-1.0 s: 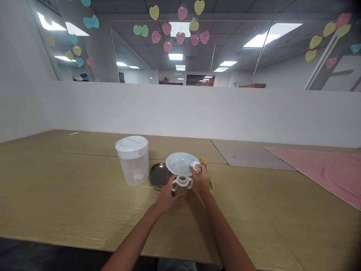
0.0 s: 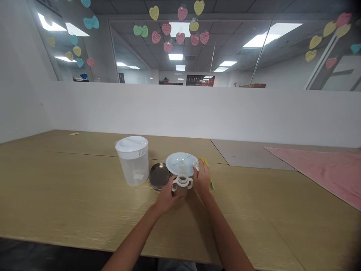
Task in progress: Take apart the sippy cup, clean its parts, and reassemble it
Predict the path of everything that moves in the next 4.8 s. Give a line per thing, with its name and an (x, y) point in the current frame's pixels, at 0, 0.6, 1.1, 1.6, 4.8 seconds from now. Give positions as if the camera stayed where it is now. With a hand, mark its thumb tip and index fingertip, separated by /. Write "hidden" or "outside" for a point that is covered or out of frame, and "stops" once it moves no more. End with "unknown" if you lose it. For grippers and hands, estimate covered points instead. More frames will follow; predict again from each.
translucent pitcher with white lid: (134, 161) (134, 161) (134, 161) (134, 161) (146, 159)
white screw ring: (196, 166) (194, 168) (194, 170) (191, 171) (186, 171)
left hand: (184, 195)/(179, 176) (184, 194)/(180, 176) (184, 195)/(179, 176) (184, 195)/(178, 176) (147, 175)/(129, 163)
right hand: (196, 167)/(197, 160) (193, 168)/(194, 163) (190, 169)/(194, 166) (190, 170)/(190, 169) (197, 169)/(195, 169)

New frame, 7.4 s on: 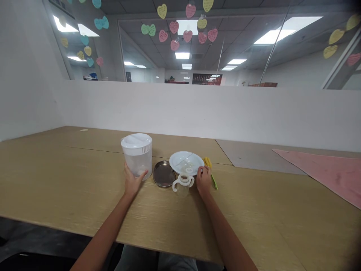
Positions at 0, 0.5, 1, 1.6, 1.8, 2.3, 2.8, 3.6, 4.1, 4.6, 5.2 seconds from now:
yellow sponge brush with green handle: (211, 169) (211, 169) (211, 169) (211, 169) (211, 168) (210, 167) (212, 165) (211, 164) (215, 157) (200, 159) (204, 159)
thin straw with white end: hidden hidden hidden hidden hidden hidden hidden (186, 160) (188, 152) (188, 141) (167, 157)
right hand: (200, 169)/(198, 168) (200, 169)/(198, 168) (200, 169)/(199, 168) (205, 175)/(205, 168) (209, 176)/(209, 172) (208, 176)/(208, 173) (210, 178)/(211, 170) (210, 178)/(210, 170) (215, 171)/(218, 164) (207, 171)/(203, 165) (209, 172)/(206, 166)

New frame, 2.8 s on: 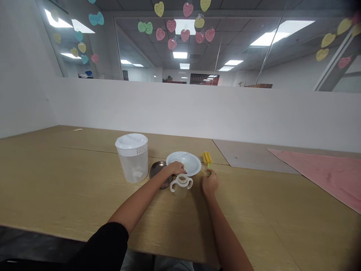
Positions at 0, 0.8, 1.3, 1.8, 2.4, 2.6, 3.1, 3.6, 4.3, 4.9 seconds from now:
yellow sponge brush with green handle: (209, 165) (208, 164) (212, 158) (197, 159) (201, 159) stops
thin straw with white end: hidden (183, 161) (185, 152) (186, 141) (164, 157) (162, 164) (163, 170) (160, 170) (155, 169) (155, 169)
left hand: (185, 173)/(183, 172) (185, 161)/(184, 161) (187, 156)/(181, 144) (187, 142)/(181, 136) (165, 158)/(161, 153) (162, 164)/(159, 159) (161, 172)/(163, 170) (166, 169)/(167, 162) (189, 170)/(187, 166) (188, 173)/(187, 168)
right hand: (208, 179)/(208, 171) (207, 178)/(207, 170) (212, 172)/(216, 164) (204, 171)/(200, 165) (207, 172)/(204, 166) stops

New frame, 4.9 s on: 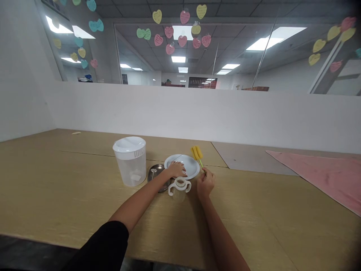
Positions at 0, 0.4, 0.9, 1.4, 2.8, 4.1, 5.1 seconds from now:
clear dome cap: hidden hidden hidden (179, 164) (189, 154) (153, 168) (158, 174)
left hand: (186, 175)/(185, 171) (186, 174)/(185, 170) (183, 169)/(180, 163) (181, 169)/(180, 164) (191, 153)/(193, 151) (158, 171)/(152, 163) (162, 175)/(157, 172)
right hand: (205, 175)/(202, 168) (205, 175)/(201, 169) (204, 175)/(201, 169) (204, 175)/(201, 169) (197, 173)/(197, 171) (196, 172)/(195, 177) (196, 172)/(195, 176)

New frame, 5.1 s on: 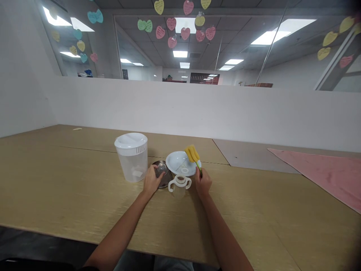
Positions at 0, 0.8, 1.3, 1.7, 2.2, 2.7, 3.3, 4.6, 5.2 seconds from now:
white screw ring: (184, 169) (184, 169) (184, 169) (184, 169) (184, 169) (184, 169) (184, 169) (183, 169) (173, 148)
clear silicone spout: (182, 163) (182, 163) (182, 163) (182, 162) (179, 155) (180, 146) (160, 172) hidden hidden
left hand: (163, 172)/(158, 168) (164, 173)/(162, 178) (167, 167)/(168, 167) (185, 164)/(183, 162) (182, 156)/(180, 155) (177, 145)/(177, 142) (156, 173)/(160, 175) (187, 164)/(186, 162) (173, 151)/(174, 151)

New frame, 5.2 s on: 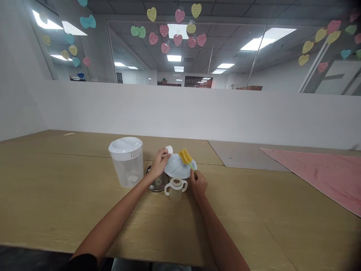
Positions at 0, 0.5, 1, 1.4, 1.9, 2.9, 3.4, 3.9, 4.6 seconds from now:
yellow sponge brush with green handle: (191, 165) (190, 165) (190, 165) (190, 165) (190, 165) (191, 166) (190, 165) (205, 165) (202, 170)
white screw ring: (169, 151) (157, 174) (160, 180) stops
left hand: (169, 154)/(170, 154) (158, 177)/(157, 169) (160, 183)/(162, 176) (161, 183)/(161, 176) (160, 180)/(161, 177) (157, 177)/(159, 175) (156, 177)/(158, 176) (158, 179)/(155, 178) (159, 179)/(156, 174)
right hand: (192, 171)/(192, 177) (192, 171)/(192, 178) (192, 171)/(192, 178) (192, 171)/(192, 178) (192, 171)/(192, 178) (191, 171)/(192, 178) (191, 171)/(192, 178) (204, 176)/(205, 170) (205, 173)/(204, 170)

